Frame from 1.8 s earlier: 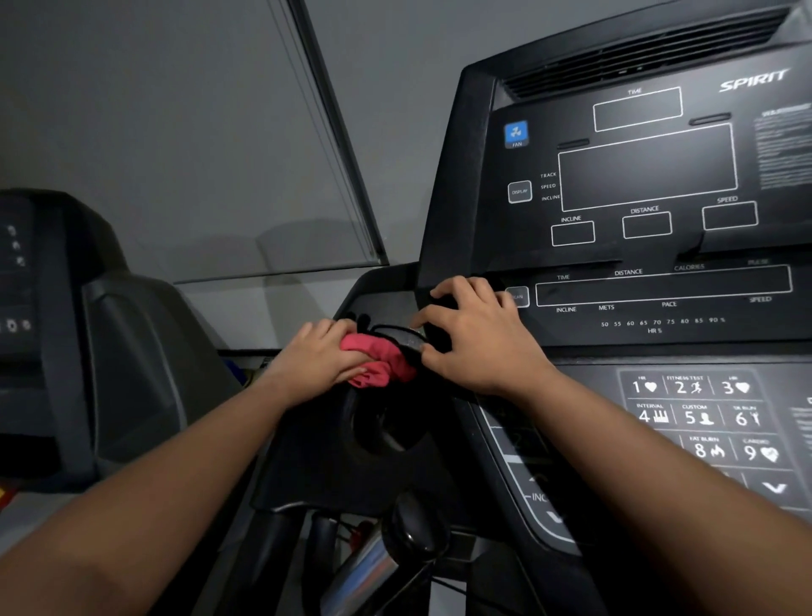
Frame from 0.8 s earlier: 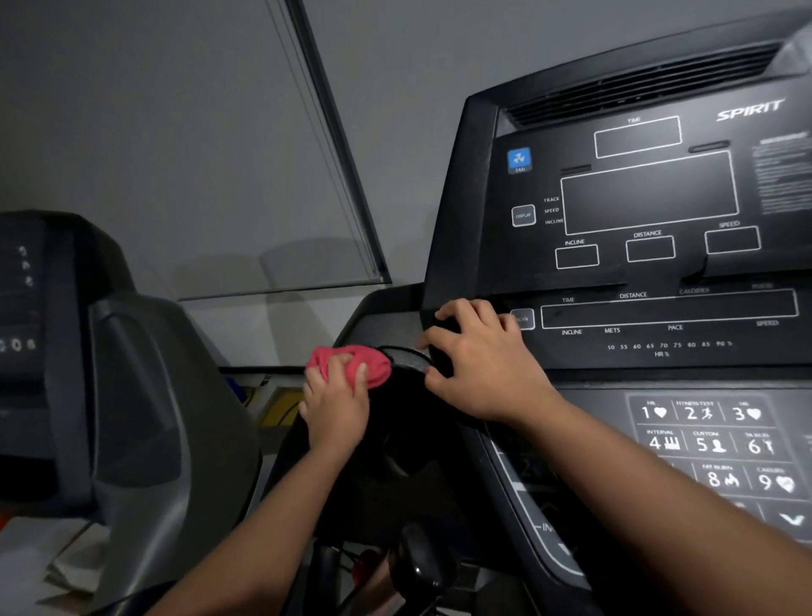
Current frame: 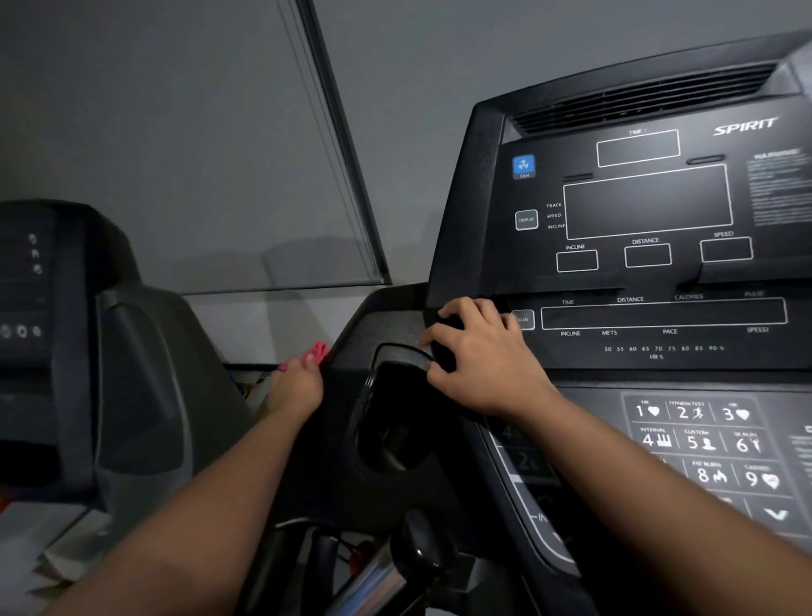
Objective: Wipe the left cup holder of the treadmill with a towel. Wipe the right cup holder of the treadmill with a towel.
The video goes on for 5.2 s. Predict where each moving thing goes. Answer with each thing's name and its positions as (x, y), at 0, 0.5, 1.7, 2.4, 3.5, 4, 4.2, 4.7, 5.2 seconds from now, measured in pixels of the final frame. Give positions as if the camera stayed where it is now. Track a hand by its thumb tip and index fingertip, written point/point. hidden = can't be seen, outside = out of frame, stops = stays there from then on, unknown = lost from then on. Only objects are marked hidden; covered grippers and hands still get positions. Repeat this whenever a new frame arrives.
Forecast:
pink-red towel: (313, 354) (389, 335) (354, 364) (401, 323) (403, 358) (687, 432) outside outside outside
left hand: (306, 353)/(296, 361) (402, 352)/(398, 332) (347, 357)/(340, 335) (409, 309)/(370, 290) (396, 270)/(398, 281) (513, 279)/(514, 274) (678, 308)/(697, 317) outside outside
right hand: (424, 359)/(419, 336) (422, 361)/(419, 336) (424, 358)/(421, 335) (423, 360)/(420, 304) (416, 363)/(422, 342) (643, 328)/(665, 300) outside outside outside

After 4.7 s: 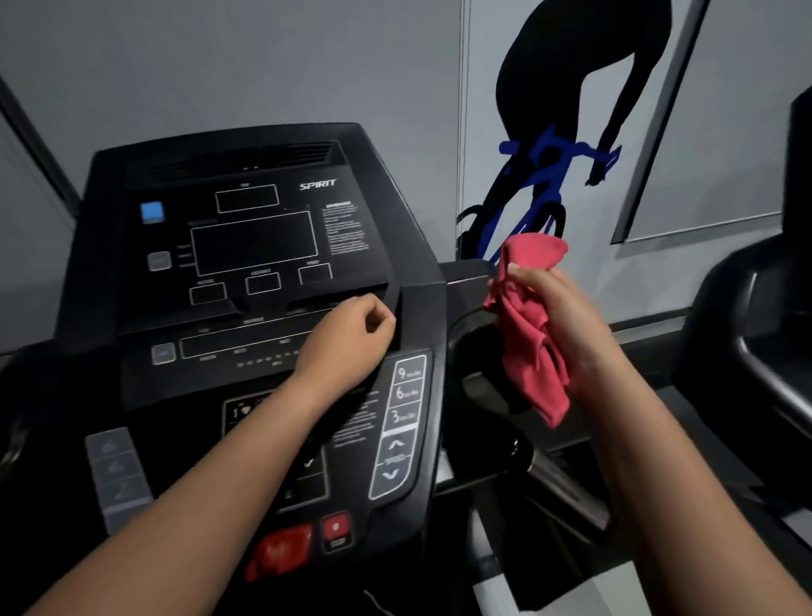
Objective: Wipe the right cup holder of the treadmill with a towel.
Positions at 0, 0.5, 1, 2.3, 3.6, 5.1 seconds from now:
pink-red towel: (530, 325) (538, 330) (492, 272) (478, 281) (513, 303) (488, 265)
left hand: (391, 316)/(392, 324) (408, 322)/(390, 346) (409, 319)/(391, 335) (392, 323)/(388, 337) stops
right hand: (507, 273)/(507, 275) (515, 281)/(507, 290) (475, 230)/(477, 246) (467, 253)/(471, 254) (494, 250)/(498, 267) (498, 275)/(484, 252)

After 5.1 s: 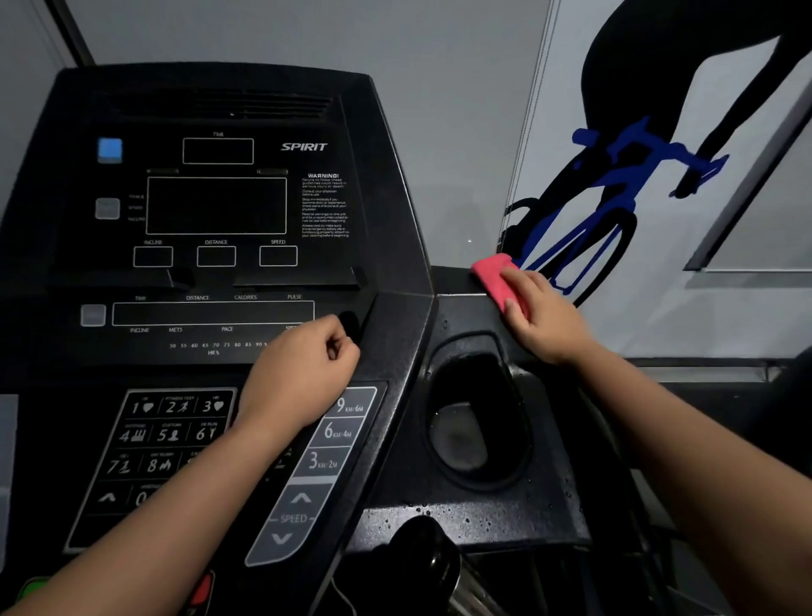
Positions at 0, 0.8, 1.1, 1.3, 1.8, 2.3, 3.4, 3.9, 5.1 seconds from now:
pink-red towel: (500, 282) (517, 285) (465, 273) (462, 290) (468, 264) (507, 292) (497, 292) (489, 284) (463, 293)
right hand: (505, 299)/(500, 264) (521, 302)/(519, 276) (454, 284)/(461, 275) (468, 317)/(462, 284) (457, 274)/(464, 260) (499, 316)/(510, 273) (465, 307)/(445, 286) (449, 260)/(460, 255) (449, 299)/(461, 263)

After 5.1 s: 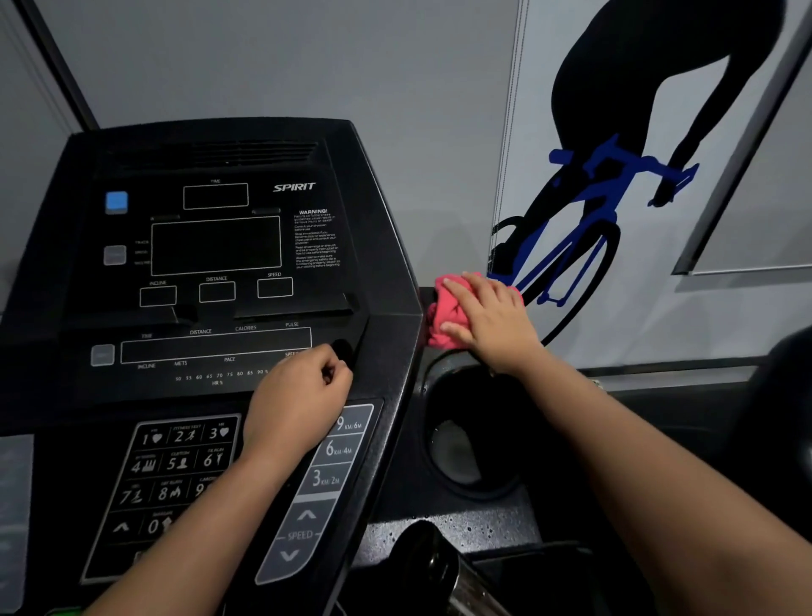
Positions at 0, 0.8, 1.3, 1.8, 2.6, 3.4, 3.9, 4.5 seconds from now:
pink-red towel: (450, 311) (478, 322) (466, 330) (481, 329) (507, 346) (474, 327) (485, 323) (472, 326)
right hand: (437, 318)/(448, 283) (468, 348)/(479, 282) (454, 368)/(448, 303) (465, 356)/(484, 281) (489, 360)/(519, 297) (456, 361)/(467, 284) (461, 345)/(488, 278) (452, 367)/(462, 289)

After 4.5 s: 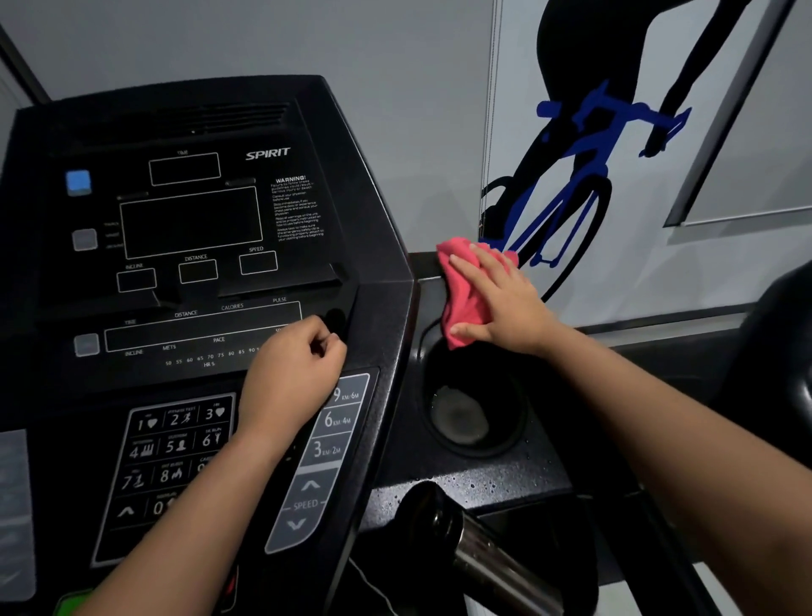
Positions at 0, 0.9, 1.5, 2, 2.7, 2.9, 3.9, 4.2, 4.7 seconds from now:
pink-red towel: (466, 288) (452, 279) (516, 313) (495, 292) (447, 292) (458, 288) (415, 384) (422, 349) (424, 350)
right hand: (448, 331)/(453, 252) (411, 339)/(409, 250) (490, 339)/(529, 271) (469, 306)/(505, 247) (415, 343)/(439, 285) (421, 332)/(434, 290) (404, 409)/(407, 383) (413, 372)/(412, 342) (413, 375)/(412, 352)

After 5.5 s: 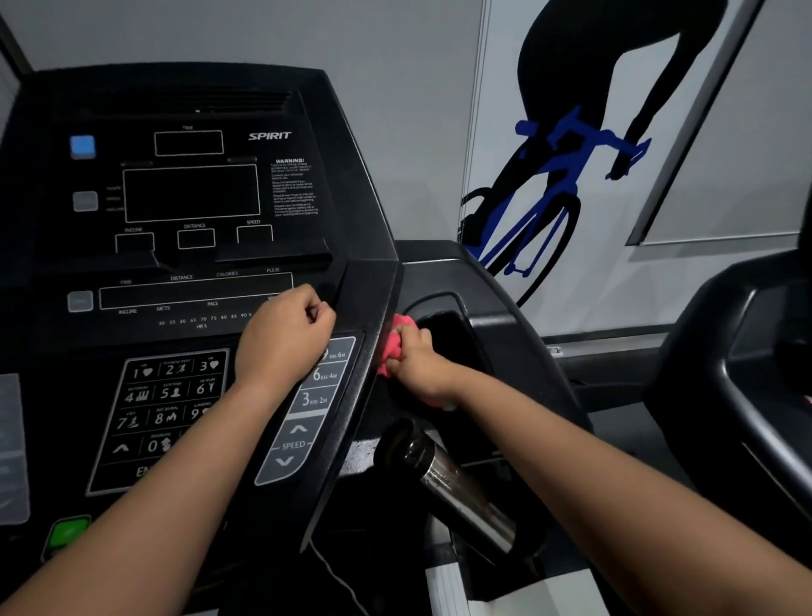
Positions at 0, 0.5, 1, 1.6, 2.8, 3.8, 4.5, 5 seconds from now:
pink-red towel: (395, 343) (402, 328) (475, 300) (400, 345) (444, 289) (493, 297) (498, 311) (470, 293)
left hand: (319, 301)/(315, 323) (317, 300)/(310, 321) (301, 301)/(298, 321) (309, 301)/(304, 321) (307, 304)/(304, 323) stops
right hand: (383, 365)/(387, 335) (396, 342)/(388, 321) (460, 317)/(460, 288) (405, 363)/(387, 347) (445, 312)/(446, 284) (482, 290)/(489, 281) (487, 293)/(503, 298) (433, 316)/(451, 267)

